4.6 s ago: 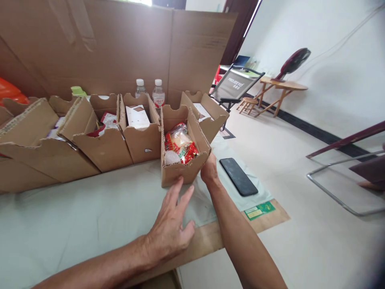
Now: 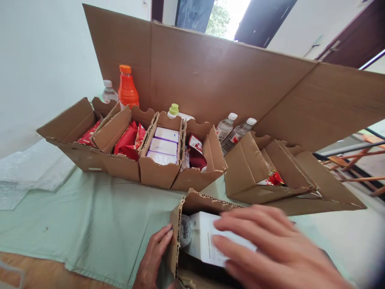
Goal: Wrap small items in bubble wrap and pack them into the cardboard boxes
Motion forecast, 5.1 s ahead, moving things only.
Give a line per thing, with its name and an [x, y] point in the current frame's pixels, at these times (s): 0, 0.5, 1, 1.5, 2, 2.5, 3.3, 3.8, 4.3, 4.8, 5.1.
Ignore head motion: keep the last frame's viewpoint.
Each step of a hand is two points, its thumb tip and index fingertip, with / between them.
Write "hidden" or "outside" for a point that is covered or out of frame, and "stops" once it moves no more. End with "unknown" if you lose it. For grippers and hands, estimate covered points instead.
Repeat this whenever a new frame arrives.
cardboard box with white carton: [220, 245] [237, 237] [236, 257] [236, 257] [248, 246] [262, 218] stops
bubble wrap sheet: [185, 230] [181, 274] hidden outside outside [177, 264] [148, 256] [148, 258] [161, 260] [157, 253] [155, 258]
left hand: [176, 274]/[172, 231] [175, 272]/[173, 232] [110, 275]/[143, 238] outside outside/[189, 288] [180, 261]/[177, 237] [108, 252]/[114, 232] [132, 227]/[136, 207] [123, 240]/[128, 219] [118, 247]/[122, 231] [117, 240]/[116, 233]
right hand: [200, 259]/[195, 251] [177, 222]/[182, 236] unknown

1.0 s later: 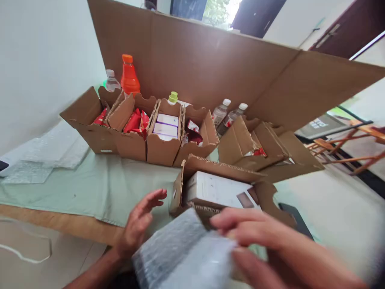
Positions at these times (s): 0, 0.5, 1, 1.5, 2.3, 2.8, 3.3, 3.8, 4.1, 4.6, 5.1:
cardboard box with white carton: [226, 197] [226, 197] [237, 197] [247, 182] stops
bubble wrap sheet: [183, 255] [162, 272] [192, 230] [182, 210] [160, 208] [160, 210] [170, 209] [167, 207] [165, 211] [170, 216] [164, 208]
left hand: [138, 209]/[156, 194] [163, 262]/[168, 237] [190, 232]/[191, 224] [185, 205]/[181, 195] [132, 202]/[133, 192] [145, 191]/[146, 179] [141, 197]/[142, 184] [136, 204]/[138, 195] [134, 201]/[132, 198] [158, 201]/[165, 185] [151, 228]/[158, 218]
right hand: [214, 261]/[210, 259] [224, 271]/[221, 264] [251, 219]/[253, 211] [251, 236]/[251, 224] [184, 228]/[175, 227] [176, 234]/[167, 223] [203, 237]/[196, 232] [213, 243]/[209, 232] [203, 230]/[192, 228] [175, 262]/[164, 243] [170, 238]/[174, 216]

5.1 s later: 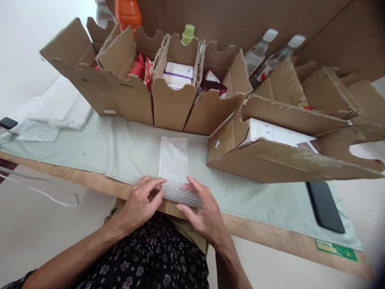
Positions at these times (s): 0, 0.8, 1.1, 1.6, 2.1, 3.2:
left hand: [161, 188]/[168, 180] [158, 190]/[164, 182] [160, 193]/[167, 187] [163, 190]/[169, 181] [165, 182]/[168, 169] [185, 194]/[194, 183]
right hand: [180, 198]/[185, 178] [182, 198]/[175, 192] [182, 193]/[176, 188] [182, 195]/[178, 185] [184, 190]/[179, 181] unknown

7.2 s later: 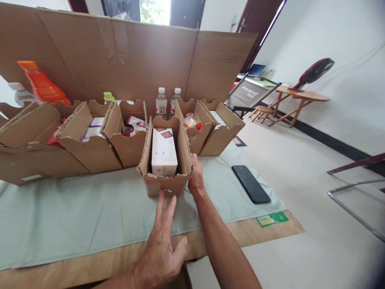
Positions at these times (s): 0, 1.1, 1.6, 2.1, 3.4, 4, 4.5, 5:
cardboard box with white carton: [165, 158] [167, 112] stops
cardboard box with dark red item: [131, 132] [131, 132] [131, 132] [120, 150] [161, 154] [150, 154] stops
left hand: [178, 234]/[175, 197] [145, 208]/[151, 188] [132, 206]/[138, 192] [107, 191]/[98, 175] [133, 195]/[121, 172] outside outside outside
right hand: [194, 153]/[182, 151] [180, 160]/[178, 158] [139, 142]/[132, 132] [141, 163]/[137, 169] [176, 176]/[180, 170] unknown

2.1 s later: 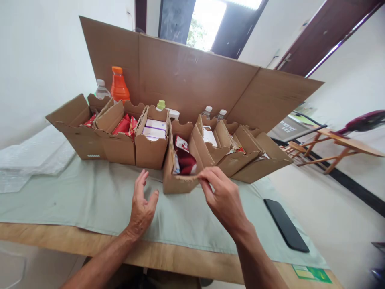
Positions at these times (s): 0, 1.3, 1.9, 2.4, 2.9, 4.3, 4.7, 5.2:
cardboard box with dark red item: [183, 159] [211, 171] [205, 168] stops
bubble wrap sheet: hidden hidden hidden outside outside [163, 215] [164, 215] [180, 233]
left hand: [155, 190]/[150, 173] [174, 201]/[167, 175] [55, 172]/[49, 158] [30, 156]/[32, 156] outside/[20, 181] [146, 223]/[146, 206] [147, 225]/[149, 206] [143, 222]/[140, 227]
right hand: [203, 177]/[198, 180] [216, 195]/[217, 189] unknown

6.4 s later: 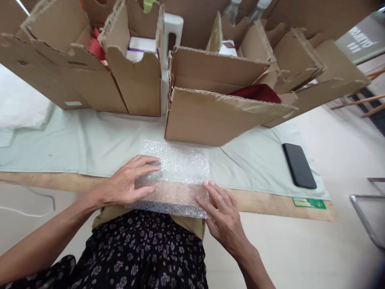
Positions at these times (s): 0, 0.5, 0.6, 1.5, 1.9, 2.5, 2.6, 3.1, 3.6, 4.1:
bubble wrap sheet: [173, 178] [176, 166] [177, 165] [142, 165] [138, 163] [137, 154] [136, 154] [139, 152] [139, 153] [143, 152]
left hand: [152, 185]/[163, 170] [143, 165]/[145, 155] [146, 160]/[148, 148] [132, 133]/[139, 121] [120, 184]/[132, 170] [123, 178]/[125, 162] [123, 179]/[124, 161] [127, 184]/[132, 174] [125, 177]/[131, 176] [129, 160]/[132, 155]
right hand: [208, 205]/[197, 198] [211, 171]/[209, 168] [210, 164]/[211, 158] [160, 199]/[157, 177] [152, 193]/[147, 186] [161, 180]/[162, 160] [157, 176]/[156, 158] [153, 166]/[151, 155] [153, 176]/[143, 171] [155, 171]/[151, 161]

